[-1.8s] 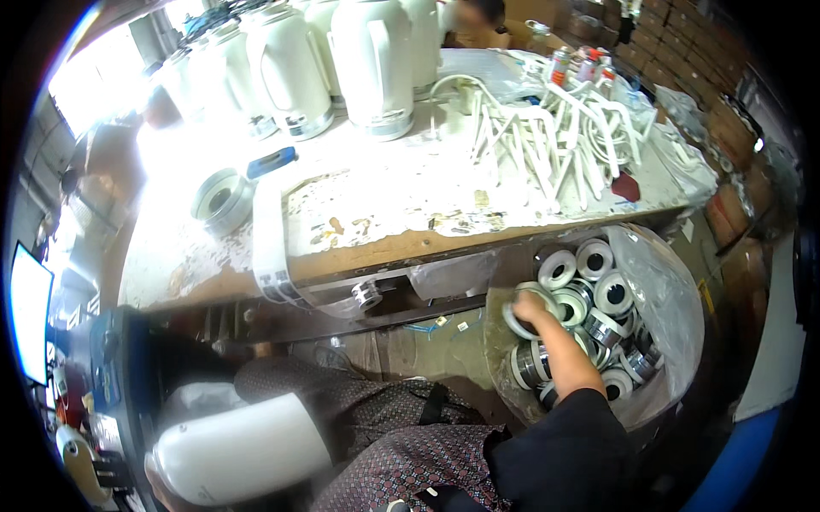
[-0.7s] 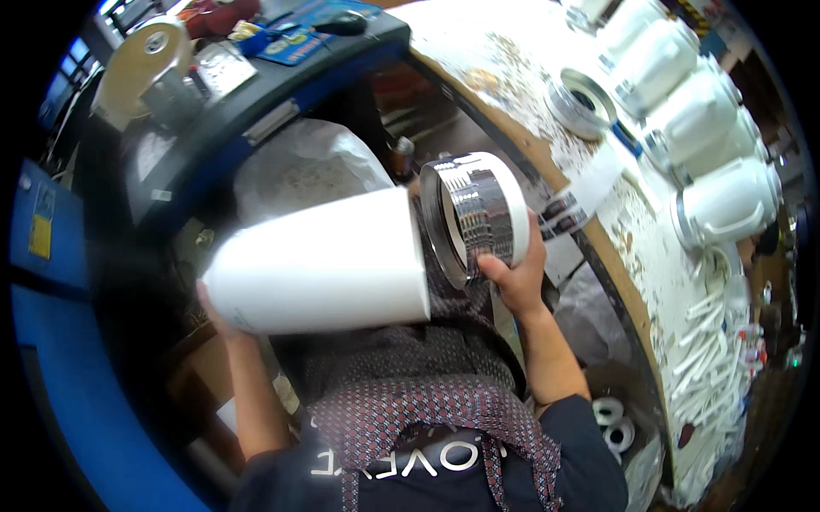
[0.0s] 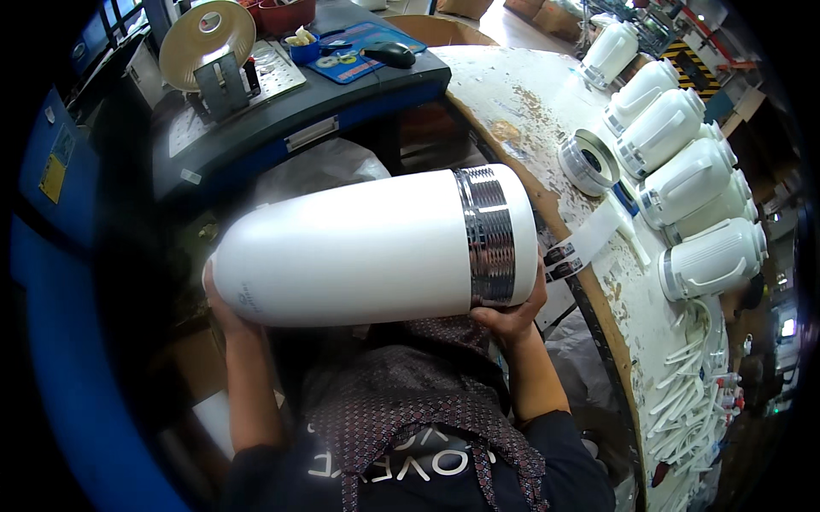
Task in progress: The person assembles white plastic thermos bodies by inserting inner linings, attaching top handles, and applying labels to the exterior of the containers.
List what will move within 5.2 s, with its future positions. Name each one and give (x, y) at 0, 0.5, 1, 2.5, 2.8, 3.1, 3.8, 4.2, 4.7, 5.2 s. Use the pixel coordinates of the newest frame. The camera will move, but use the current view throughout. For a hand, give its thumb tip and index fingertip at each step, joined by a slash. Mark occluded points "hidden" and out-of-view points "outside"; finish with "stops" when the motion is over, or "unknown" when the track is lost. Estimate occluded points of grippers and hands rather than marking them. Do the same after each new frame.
white plastic thermos body: (348, 250) (318, 279) (264, 284) (352, 256) (390, 251) (404, 273) (379, 302) (371, 295) (348, 311) (350, 287)
white thermos base with chrome band: (497, 237) (450, 275) (387, 312) (442, 312) hidden hidden hidden hidden hidden hidden
white U-shaped carry handle: hidden hidden hidden hidden (694, 312) (695, 315) (730, 326) (756, 294) (396, 148) (339, 156)
left hand: (206, 264)/(232, 246) (221, 260)/(243, 237) (229, 249)/(246, 239) (265, 169)/(244, 167) (363, 230)/(334, 217) (383, 257)/(345, 241) (345, 282)/(310, 272) (358, 310)/(328, 307) (348, 365)/(306, 339) (329, 304)/(280, 259)
right hand: (465, 309)/(505, 242) (423, 354)/(495, 299) (398, 358)/(386, 348) (620, 271)/(622, 265) (670, 316)/(672, 320) (668, 316)/(671, 313) (697, 339)/(715, 337) (704, 333)/(695, 343) (402, 252)/(374, 266) (406, 245)/(397, 245)

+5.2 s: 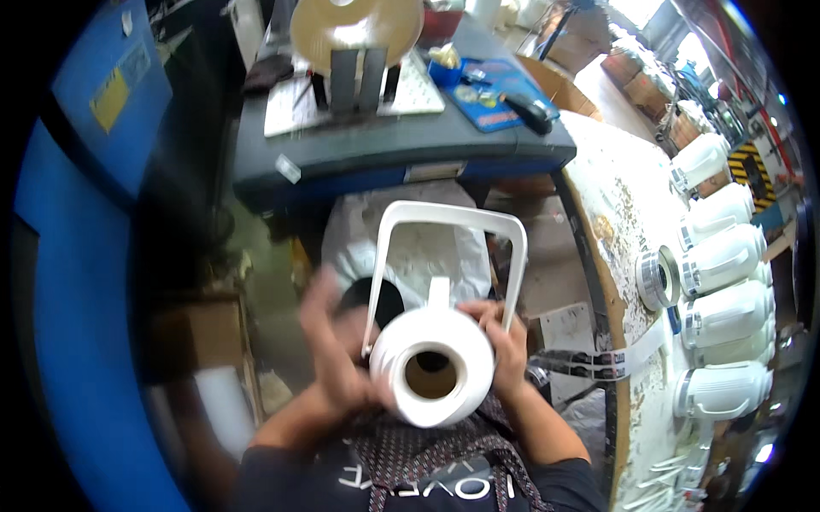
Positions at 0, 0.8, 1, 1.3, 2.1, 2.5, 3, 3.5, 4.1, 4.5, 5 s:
white plastic thermos body: (433, 358) (462, 401) (468, 397) (501, 415) (510, 424) (436, 383) (685, 166) (706, 201) (729, 247) (740, 279) (740, 279)
white plastic thermos body: (227, 410) (227, 410) (227, 410) (227, 410) (227, 410) (227, 410) (227, 410) (227, 410) (231, 387) (538, 427) (487, 343)
white thermos base with chrome band: hidden hidden hidden hidden hidden hidden (617, 181) (650, 218) (686, 269) (705, 304) (705, 304)
white U-shaped carry handle: (452, 214) (462, 283) (462, 279) (486, 282) (518, 283) (507, 231) hidden hidden hidden hidden hidden
white label backing strip: (634, 356) (634, 356) (634, 356) (634, 356) (634, 356) (634, 356) (634, 356) (634, 356) (634, 356) (634, 356) (629, 340)
left hand: (415, 377)/(378, 319) (411, 330)/(420, 310) (409, 335)/(418, 319) (427, 329)/(449, 321) (452, 338)/(461, 329) (441, 257)/(448, 269) (435, 300)/(435, 299) (410, 281)/(409, 271) (254, 385)/(240, 392) (421, 435)/(416, 423) (442, 214)/(451, 224)
right hand: (492, 329)/(480, 323) (482, 447)/(488, 405) (475, 454)/(487, 425) (511, 460)/(518, 439) (515, 459)/(527, 436) (549, 374)/(574, 310) (704, 229)/(697, 233) (654, 211)/(665, 208) (489, 331)/(490, 321) (428, 352)/(419, 332) (587, 348)/(602, 342)

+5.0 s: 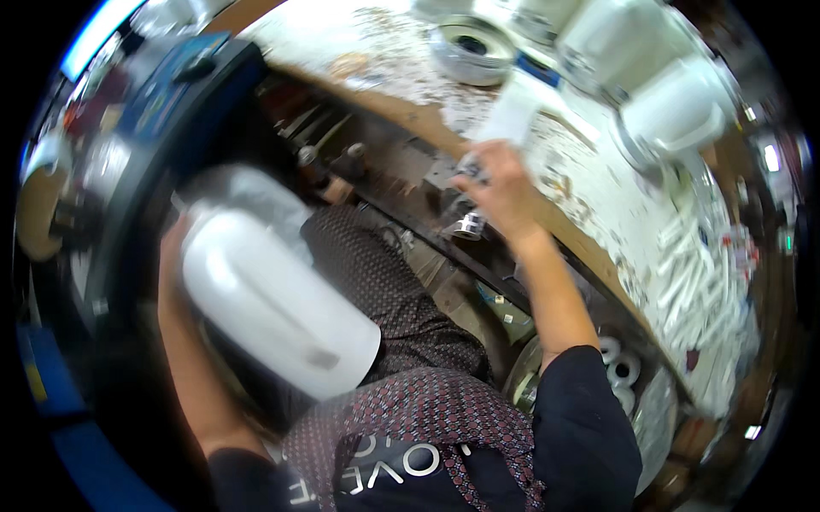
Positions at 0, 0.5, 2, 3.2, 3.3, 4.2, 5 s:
white plastic thermos body: (275, 301) (341, 297) (302, 353) outside outside (61, 368) (208, 369)
white label backing strip: (502, 134) (556, 176) (556, 168) stops
left hand: (185, 223)/(209, 214) (273, 186)/(276, 195) (347, 396)/(328, 405) (265, 417)/(256, 255) (262, 427)/(259, 242) (158, 406)/(92, 338) (150, 446)/(144, 423)
right hand: (455, 183)/(473, 162) (567, 166)/(574, 152) (385, 379)/(391, 369) (282, 412)/(295, 394) (282, 432)/(309, 400) unknown

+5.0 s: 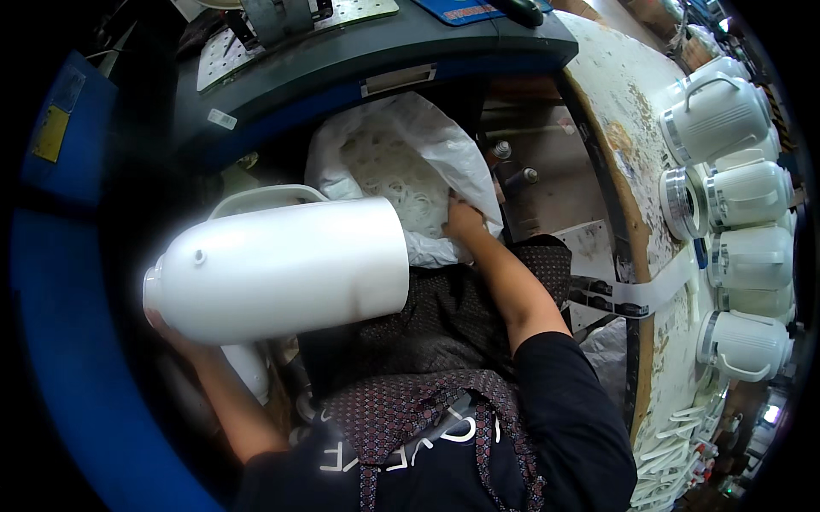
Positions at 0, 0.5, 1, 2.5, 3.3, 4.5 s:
white plastic thermos body: (282, 269) (338, 283) (375, 167) (396, 330) (482, 354) (481, 344)
translucent sealing ring: hidden hidden hidden (529, 255) (487, 352) hidden
left hand: (153, 306)/(157, 276) (208, 321)/(227, 269) (370, 293)/(345, 277) (399, 341)/(361, 322) (502, 382)/(489, 295) (475, 357)/(459, 334)
right hand: (443, 227)/(451, 196) (409, 179)/(424, 158) (419, 208)/(411, 184) (523, 268)/(533, 274) (516, 376)/(494, 370) (508, 397)/(499, 377)

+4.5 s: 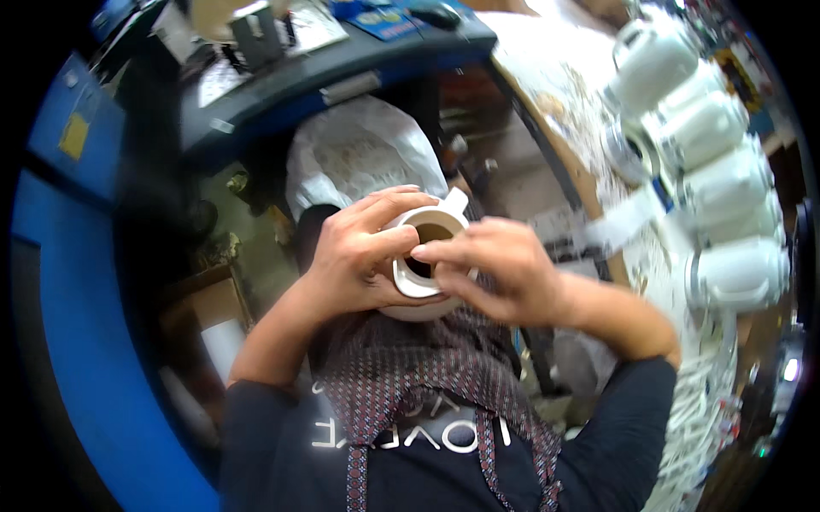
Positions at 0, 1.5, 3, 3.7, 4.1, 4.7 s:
white plastic thermos body: (429, 260) (176, 88) outside stops
white plastic thermos body: (228, 15) outside (457, 247) (332, 187) (342, 212) (368, 195)
white thermos base with chrome band: hidden hidden hidden (506, 256) (507, 181) (522, 188)
left hand: (425, 270)/(404, 243) (174, 167)/(138, 163) (348, 115)/(356, 125) (210, 201)/(237, 174) (221, 231)/(247, 208) (220, 225)/(240, 197)
right hand: (455, 293)/(434, 258) outside (552, 414)/(553, 416) (480, 296)/(507, 253) (489, 222)/(527, 163) (503, 220)/(530, 168)

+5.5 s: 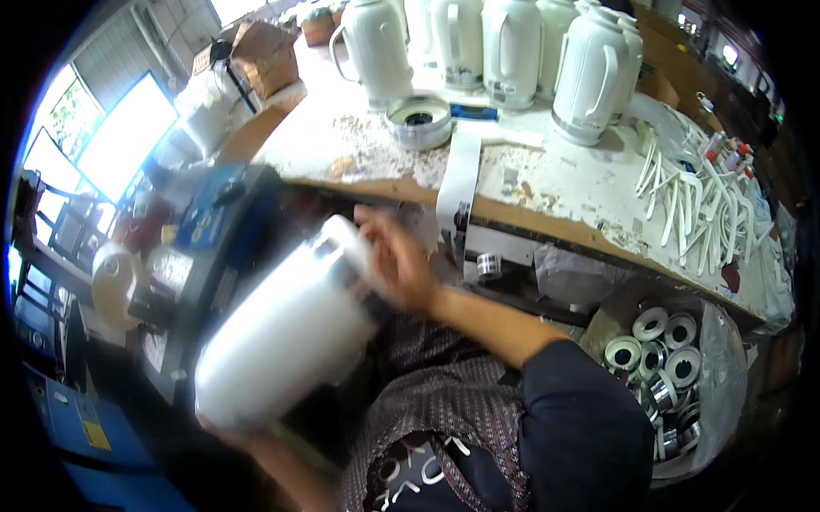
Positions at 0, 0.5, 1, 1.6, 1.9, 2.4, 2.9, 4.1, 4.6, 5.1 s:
white plastic thermos body: (284, 343) (339, 375) (320, 343) (344, 356) (318, 391) (309, 379) (317, 379) (334, 389) (364, 370) (351, 383)
white thermos base with chrome band: (355, 266) (421, 349) hidden hidden hidden hidden hidden hidden hidden hidden
white U-shaped carry handle: hidden hidden (689, 186) (479, 94) (263, 295) (261, 291) (289, 275) (272, 323) (294, 321) (309, 311)
left hand: (201, 412)/(205, 382) (259, 450)/(223, 442) (282, 340)/(271, 346) (311, 361)/(306, 349) (330, 419)/(308, 432) (317, 413)/(294, 416) (307, 405)/(291, 425) (336, 424)/(314, 430) (303, 369)/(299, 354) (304, 345)/(307, 334)
right hand: (364, 288)/(368, 218) (383, 318)/(380, 311) (689, 193)/(703, 200) (555, 147)/(538, 167) (304, 301)/(304, 309) (294, 292)/(293, 304) (316, 293)/(317, 298) (314, 343)/(306, 326) (336, 311)/(324, 291) (338, 367)/(324, 366)

